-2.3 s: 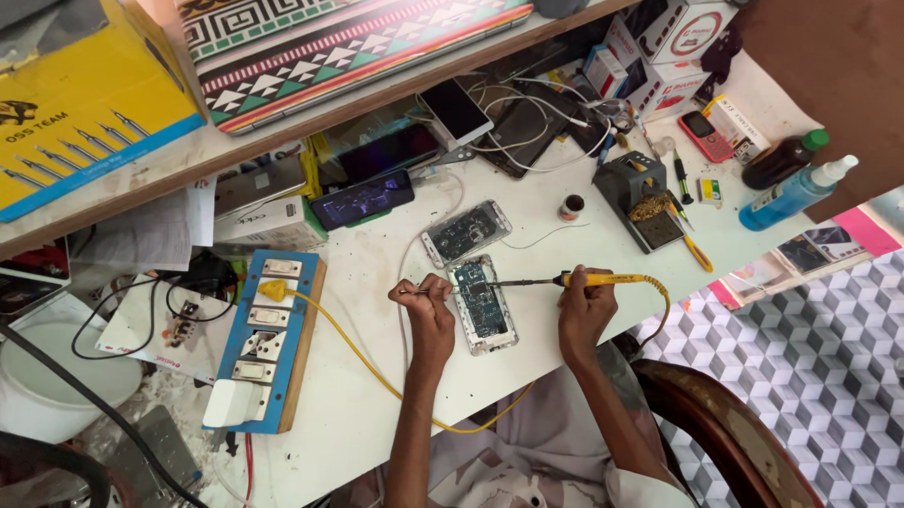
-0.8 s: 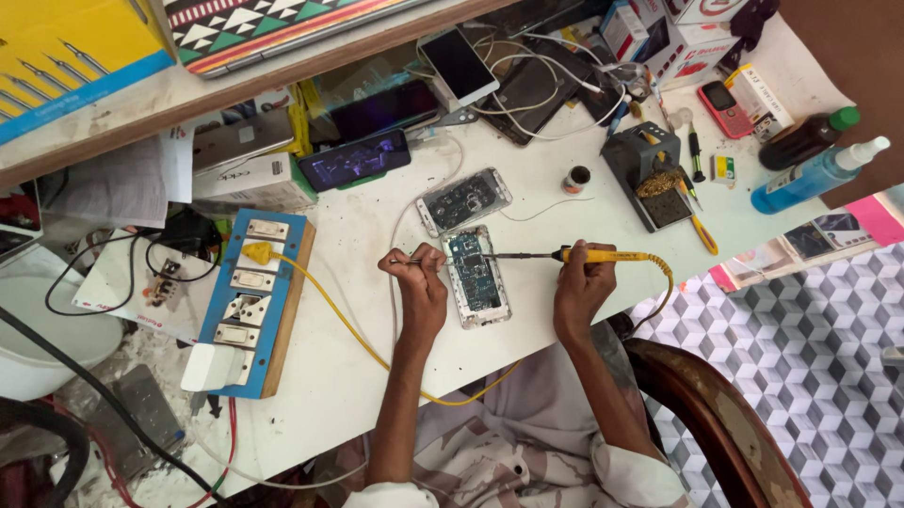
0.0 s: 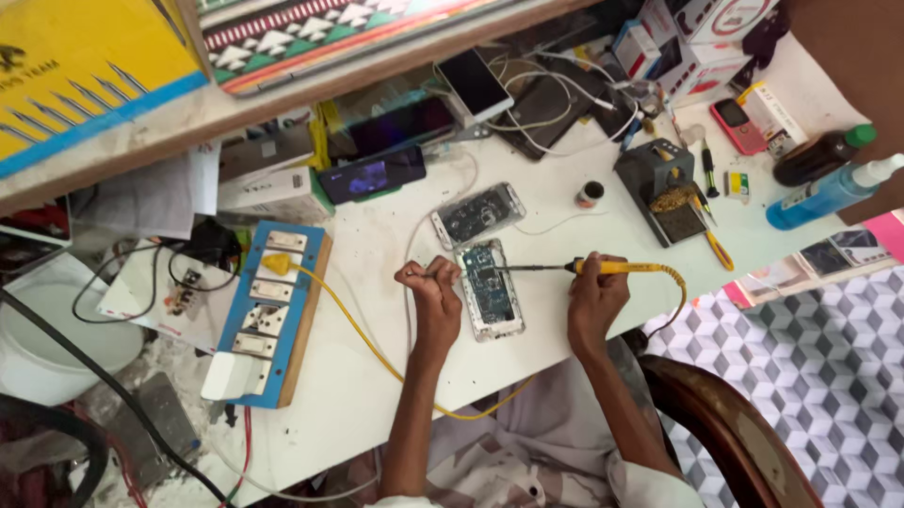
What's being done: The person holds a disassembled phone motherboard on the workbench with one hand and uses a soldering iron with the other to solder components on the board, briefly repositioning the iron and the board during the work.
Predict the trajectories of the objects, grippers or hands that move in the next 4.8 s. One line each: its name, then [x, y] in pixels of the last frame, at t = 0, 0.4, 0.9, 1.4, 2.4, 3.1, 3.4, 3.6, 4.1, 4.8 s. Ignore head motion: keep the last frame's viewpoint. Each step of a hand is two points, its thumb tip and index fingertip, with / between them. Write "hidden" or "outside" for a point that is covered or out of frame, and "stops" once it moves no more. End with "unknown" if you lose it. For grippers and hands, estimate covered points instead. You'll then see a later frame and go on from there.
yellow soldering iron: [586, 267] [586, 270] [637, 258] [691, 178] outside outside outside outside outside outside
metal tweezers: [436, 275] [435, 275] [434, 271] [433, 272] [431, 278] [427, 275] [423, 274] [419, 274] [467, 273] hidden
left hand: [446, 266]/[429, 275] [447, 266]/[432, 275] [450, 264]/[431, 270] [450, 264]/[433, 270] [444, 269]/[426, 272] [443, 266]/[428, 272] [438, 263]/[423, 269] [432, 263]/[418, 267] [489, 292]/[488, 282] [539, 366]/[537, 371]
right hand: [594, 255]/[587, 264] [593, 254]/[589, 265] [649, 242]/[643, 252] [701, 149]/[699, 161] outside outside outside outside outside outside

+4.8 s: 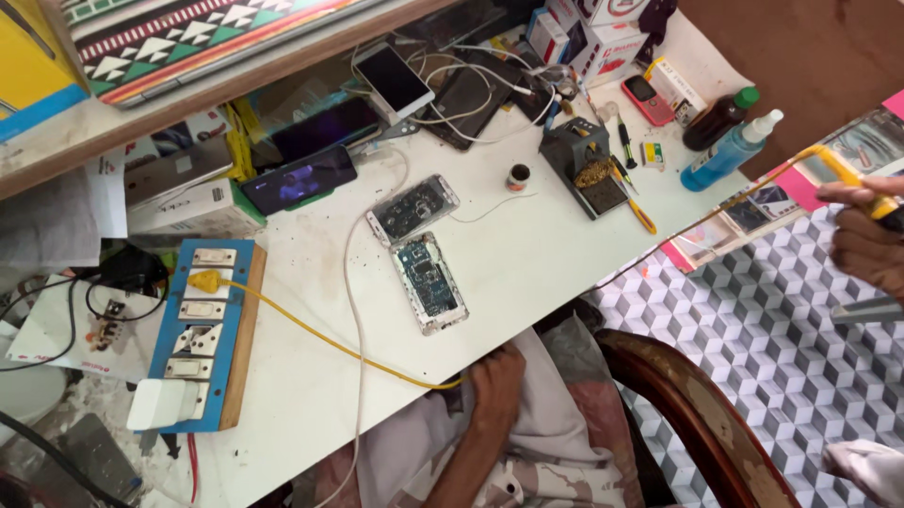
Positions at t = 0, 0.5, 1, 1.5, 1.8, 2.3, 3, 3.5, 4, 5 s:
yellow soldering iron: [883, 207] [878, 215] [893, 178] [894, 231] outside outside [634, 135] [576, 133] [569, 138] [554, 240]
metal tweezers: hidden hidden hidden hidden hidden hidden hidden [376, 390] [370, 321] [388, 270]
left hand: [501, 352]/[500, 357] [510, 376]/[503, 371] [529, 354]/[523, 345] [551, 370]/[548, 326] [566, 308]/[559, 301] [579, 289]/[575, 277] [497, 425]/[493, 410] [359, 373]/[368, 361] [347, 307]/[361, 300] [366, 260]/[378, 256]
right hand: [842, 172]/[837, 193] [815, 177]/[804, 201] [811, 152]/[809, 175] [828, 185]/[833, 212] [857, 214]/[861, 243] [884, 216]/[883, 243] [641, 113]/[641, 123] [560, 125]/[578, 133] [553, 133]/[573, 134] [569, 225]/[565, 231]

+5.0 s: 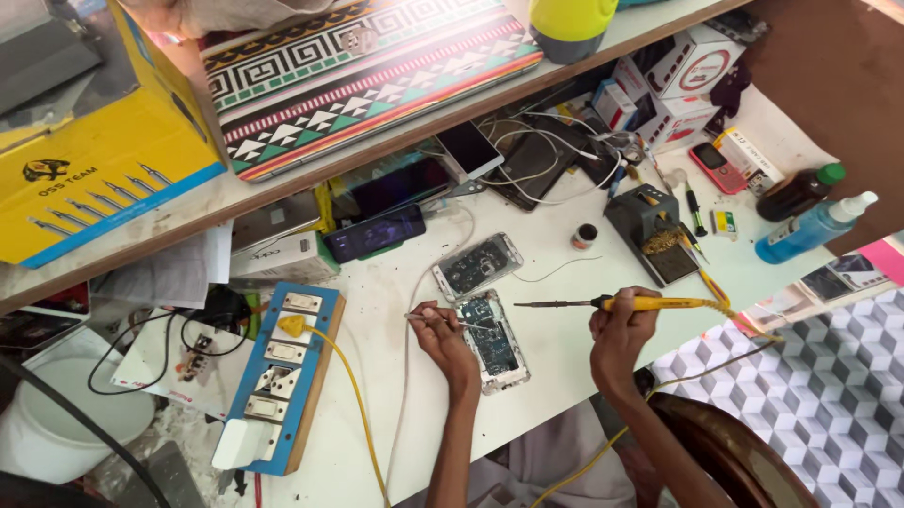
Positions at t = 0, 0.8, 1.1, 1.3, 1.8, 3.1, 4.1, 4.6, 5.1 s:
yellow soldering iron: [616, 303] [585, 312] stops
left hand: [427, 309]/[437, 306] [445, 302]/[452, 301] [440, 307]/[446, 309] [439, 316]/[445, 318] [431, 314]/[442, 319] [447, 320]/[455, 324] [454, 320]/[462, 327] [449, 322]/[460, 333] [447, 321]/[459, 328]
right hand: [632, 289]/[627, 294] [594, 298]/[587, 305] [587, 300]/[583, 308] [585, 298]/[582, 306] [587, 301]/[584, 309] [594, 304]/[588, 312] [585, 303]/[584, 314] stops

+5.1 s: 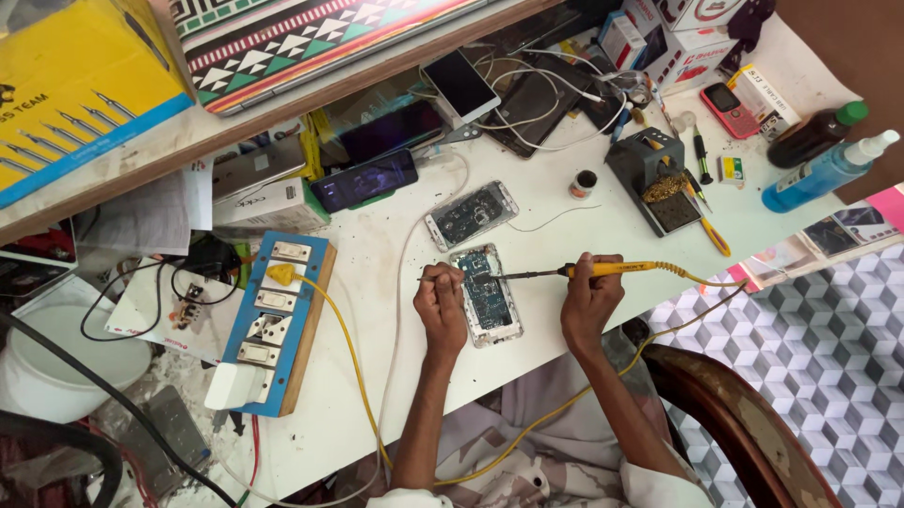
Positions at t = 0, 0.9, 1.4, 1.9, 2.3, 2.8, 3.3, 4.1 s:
metal tweezers: [449, 279] [452, 276] [470, 282] [451, 277] [445, 274] stops
left hand: [443, 273]/[456, 281] [444, 270]/[457, 277] [468, 281]/[482, 289] [442, 274]/[453, 272] [436, 266]/[446, 265] [437, 270]/[445, 272] stops

